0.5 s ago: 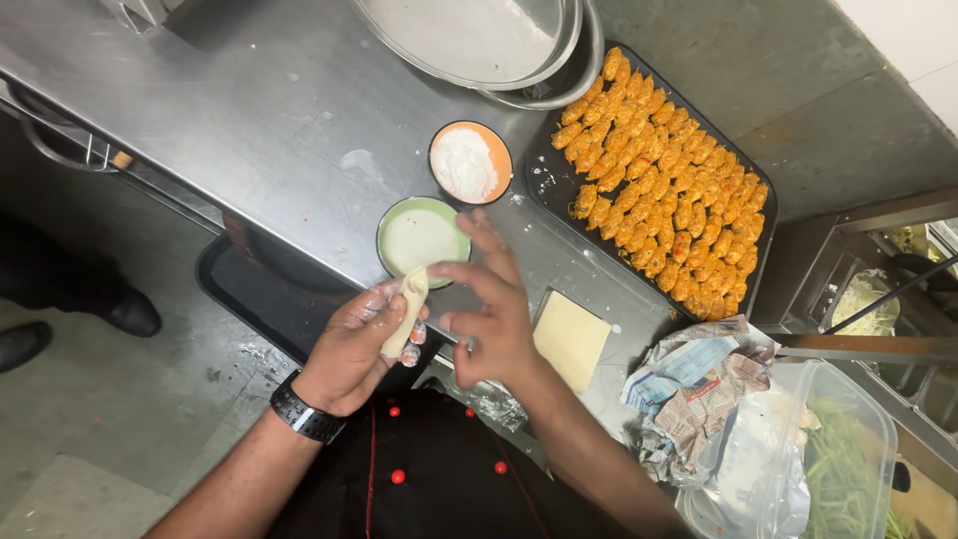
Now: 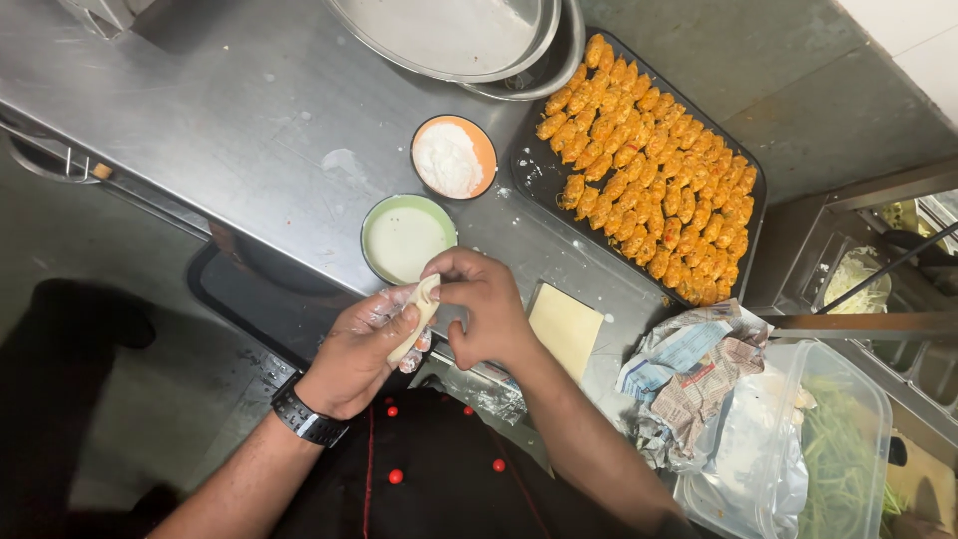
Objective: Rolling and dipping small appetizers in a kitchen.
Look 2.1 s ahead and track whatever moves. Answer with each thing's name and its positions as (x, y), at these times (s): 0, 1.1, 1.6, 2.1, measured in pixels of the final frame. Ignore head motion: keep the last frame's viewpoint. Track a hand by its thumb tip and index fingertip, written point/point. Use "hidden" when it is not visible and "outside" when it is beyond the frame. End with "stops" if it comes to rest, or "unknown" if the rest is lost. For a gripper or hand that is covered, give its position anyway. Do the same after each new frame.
left hand: (412, 311)/(433, 293) (425, 318)/(436, 308) (430, 330)/(435, 313) (428, 309)/(430, 288)
right hand: (455, 321)/(435, 297) (474, 320)/(457, 295) (460, 324)/(442, 304) (455, 321)/(446, 311)

